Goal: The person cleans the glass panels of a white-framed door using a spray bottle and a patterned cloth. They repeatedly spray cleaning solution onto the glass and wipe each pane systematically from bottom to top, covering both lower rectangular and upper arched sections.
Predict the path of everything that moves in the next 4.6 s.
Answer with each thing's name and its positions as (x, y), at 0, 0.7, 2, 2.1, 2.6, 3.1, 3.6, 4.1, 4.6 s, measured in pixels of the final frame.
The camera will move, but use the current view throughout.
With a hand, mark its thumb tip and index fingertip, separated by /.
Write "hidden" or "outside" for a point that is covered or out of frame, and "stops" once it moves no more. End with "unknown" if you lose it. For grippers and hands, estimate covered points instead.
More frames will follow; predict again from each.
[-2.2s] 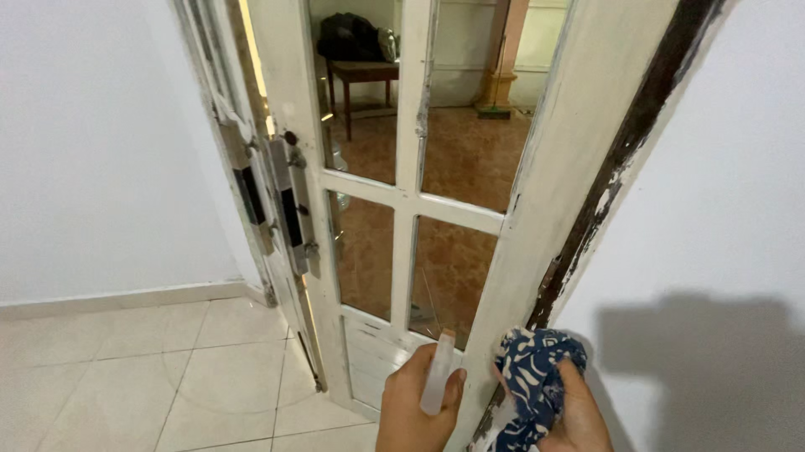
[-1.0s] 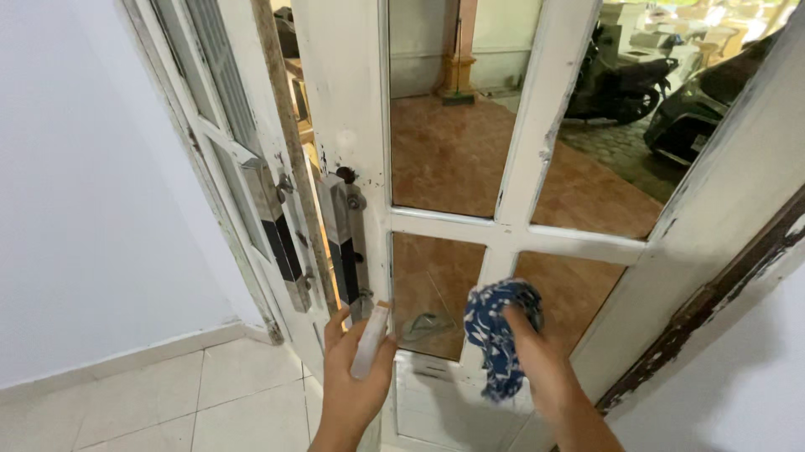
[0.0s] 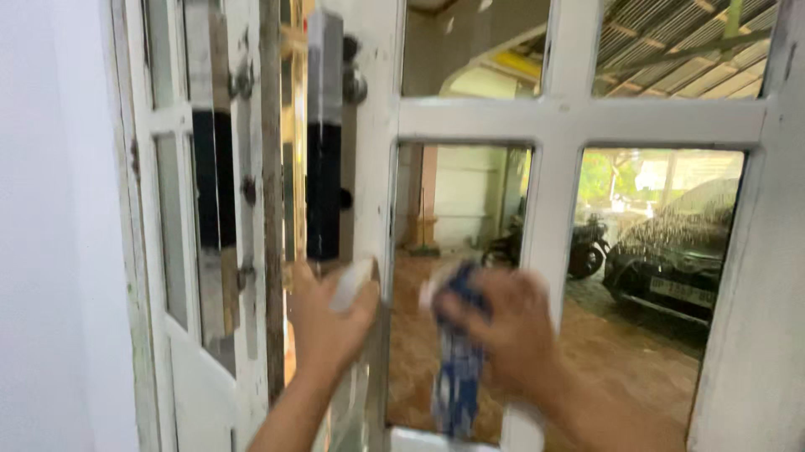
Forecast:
clear spray bottle: (352, 364) (348, 369) (359, 356) (362, 354) (357, 352) (356, 371) (354, 369) (360, 360) (368, 354)
blue and white patterned cloth: (459, 339) (403, 285) (453, 171) (462, 237) (459, 165) (429, 184) (424, 343) (428, 421) (418, 363)
white door with glass panes: (562, 122) (558, 130) (590, 108) (593, 107) (580, 107) (578, 117) (581, 109) (580, 110) (586, 101)
left hand: (371, 271)/(358, 255) (374, 292)/(373, 269) (390, 284)/(385, 264) (392, 284)/(386, 258) (389, 288)/(386, 262) (386, 303)/(386, 273) (387, 296)/(385, 267) (390, 287)/(387, 260) (394, 285)/(385, 258)
right hand: (462, 330)/(440, 299) (430, 288)/(403, 262) (491, 178)/(474, 145) (488, 254)/(484, 224) (487, 182)/(470, 155) (438, 186)/(443, 175) (435, 323)/(413, 318) (438, 423)/(418, 412) (432, 366)/(415, 343)

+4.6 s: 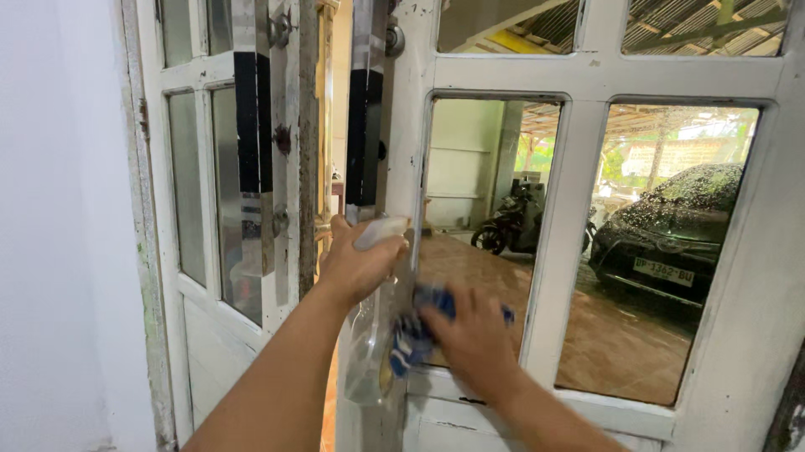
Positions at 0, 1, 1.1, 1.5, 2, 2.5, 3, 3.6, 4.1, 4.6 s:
clear spray bottle: (374, 314) (364, 315) (362, 279) (383, 249) (387, 259) (391, 261) (398, 255) (405, 256) (435, 284) (560, 301)
blue and white patterned cloth: (421, 324) (515, 153) (530, 162) (471, 192) (434, 223) (478, 195) (502, 165) (515, 233) (617, 184) (623, 148)
white door with glass panes: (590, 77) (595, 86) (598, 89) (573, 119) (581, 106) (588, 91) (587, 84) (598, 78) (602, 93) (615, 85)
left hand: (400, 249)/(392, 226) (405, 241)/(391, 229) (401, 210)/(383, 194) (406, 175)/(404, 178) (409, 183)/(404, 178) (414, 197)/(402, 181) (420, 193)/(406, 176) (426, 196)/(410, 178) (467, 228)/(453, 209) (609, 226)/(595, 208)
right hand: (434, 328)/(419, 305) (520, 148)/(533, 114) (532, 146)/(550, 114) (485, 186)/(491, 155) (441, 244)/(434, 208) (502, 204)/(494, 169) (519, 160)/(512, 123) (542, 223)/(526, 200) (636, 178)/(634, 139) (638, 159)/(639, 117)

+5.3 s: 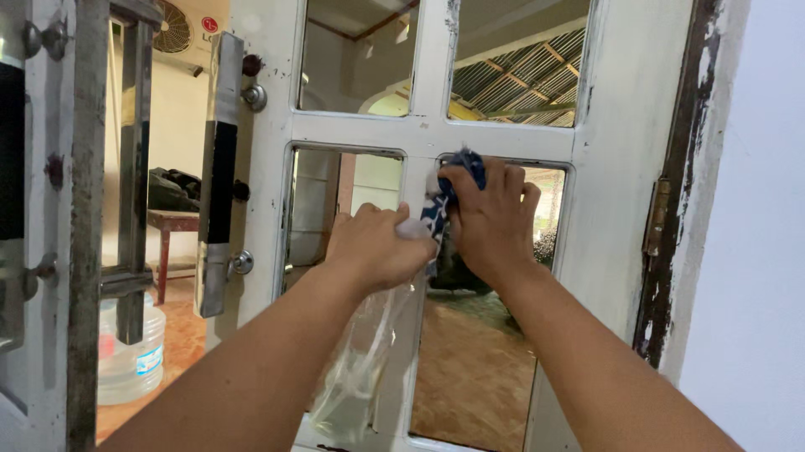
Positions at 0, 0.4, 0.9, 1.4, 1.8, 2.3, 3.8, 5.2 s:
clear spray bottle: (374, 333) (408, 298) (398, 322) (388, 333) (387, 361) (356, 391) (359, 376) (360, 387)
blue and white patterned cloth: (447, 191) (512, 197) (517, 208) (501, 289) (458, 386) (445, 323) (442, 276) (474, 303)
white door with glass panes: (424, 136) (424, 134) (421, 143) (413, 148) (404, 139) (405, 144) (408, 133) (404, 136)
left hand: (427, 245)/(400, 212) (455, 220)/(426, 168) (449, 236)/(428, 188) (431, 245)/(413, 197) (432, 277)/(403, 229) (419, 317)/(399, 253) (414, 303)/(395, 236) (417, 309)/(394, 253)
right hand: (454, 218)/(445, 179) (516, 199)/(517, 163) (527, 204)/(523, 171) (510, 302)/(496, 273) (465, 405)/(456, 391) (456, 332)/(450, 313) (449, 286)/(445, 261) (485, 318)/(488, 286)

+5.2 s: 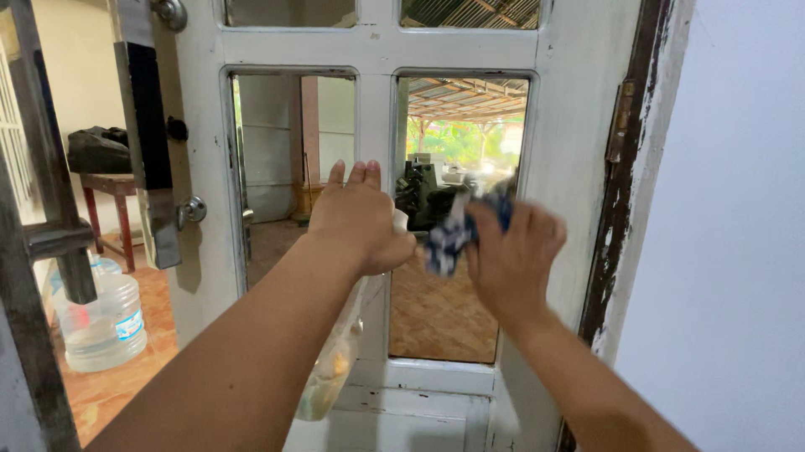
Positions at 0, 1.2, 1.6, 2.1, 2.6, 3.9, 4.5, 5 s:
clear spray bottle: (348, 320) (345, 319) (344, 341) (373, 340) (392, 323) (341, 322) (183, 252) (239, 200)
blue and white patterned cloth: (459, 230) (413, 147) (428, 330) (448, 367) (461, 301) (577, 278) (468, 286) (461, 119)
white door with glass panes: (376, 49) (384, 60) (389, 50) (377, 35) (339, 322) stops
left hand: (401, 239)/(374, 185) (401, 250)/(376, 181) (390, 258)/(370, 214) (416, 262)/(389, 212) (432, 235)/(420, 212) (393, 221)/(385, 233) (223, 169)/(218, 190) (275, 137)/(278, 143)
right hand: (471, 244)/(474, 210) (418, 162)/(413, 126) (434, 330)/(421, 327) (458, 363)/(444, 359) (467, 306)/(455, 282) (602, 239)/(578, 225) (480, 254)/(460, 259) (467, 109)/(477, 80)

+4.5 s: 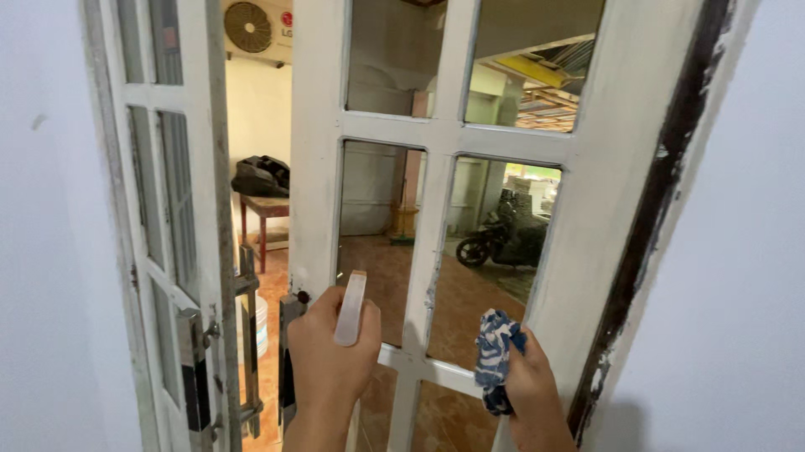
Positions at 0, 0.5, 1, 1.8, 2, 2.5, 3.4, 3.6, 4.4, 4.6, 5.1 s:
clear spray bottle: (347, 339) (368, 306) (367, 260) (393, 292) (395, 289) (402, 307) (406, 325) (408, 315) (391, 326) (396, 329) (408, 300)
blue and white patterned cloth: (497, 355) (504, 237) (526, 191) (450, 255) (462, 214) (469, 258) (485, 199) (435, 335) (462, 227) (432, 339) (446, 346)
white door with glass panes: (411, 364) (411, 364) (405, 357) (413, 352) (413, 355) (408, 367) (405, 349) (405, 350) (419, 354) (412, 352) (414, 364)
left hand: (367, 303)/(361, 305) (388, 276)/(388, 271) (399, 191)/(396, 197) (419, 236)/(421, 237) (419, 233)/(423, 226) (430, 252)/(427, 263) (436, 269)/(435, 273) (431, 262)/(433, 263) (421, 269)/(422, 273) (420, 271)/(422, 277) (435, 243)/(438, 244)
right hand: (508, 335)/(494, 334) (509, 231)/(518, 212) (517, 190)/(534, 168) (457, 251)/(446, 242) (475, 225)/(462, 203) (484, 284)/(470, 272) (489, 226)/(481, 195) (447, 339)/(433, 328) (473, 250)/(462, 224) (437, 350)/(424, 335) (457, 355)/(450, 349)

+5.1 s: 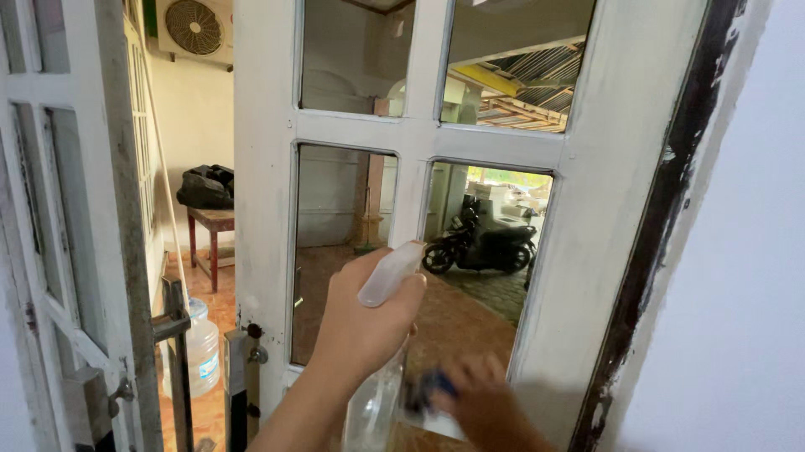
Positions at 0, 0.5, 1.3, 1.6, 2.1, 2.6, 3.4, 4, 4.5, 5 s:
clear spray bottle: (381, 358) (404, 355) (385, 375) (373, 346) (314, 316) (375, 396) (354, 380) (377, 381) (380, 381) (388, 387)
blue and white patterned cloth: (428, 390) (470, 289) (461, 372) (436, 209) (428, 192) (418, 381) (437, 257) (449, 263) (445, 375) (443, 388)
white door with glass panes: (389, 404) (396, 397) (387, 396) (394, 409) (392, 392) (378, 391) (387, 402) (378, 404) (380, 395) (376, 391)
left hand: (415, 279)/(418, 278) (442, 269)/(444, 258) (432, 294)/(433, 291) (424, 259)/(426, 262) (367, 226)/(371, 225) (408, 323)/(411, 316) (398, 301)/(401, 284) (418, 309)/(420, 302) (422, 307)/(425, 295) (427, 315)/(431, 301)
right hand: (441, 400)/(432, 394) (490, 324)/(474, 302) (463, 375)/(461, 354) (454, 198)/(445, 174) (440, 192)/(425, 172) (429, 384)/(405, 370) (449, 257)/(438, 236) (458, 269)/(450, 248) (450, 376)/(441, 363) (445, 394)/(442, 381)

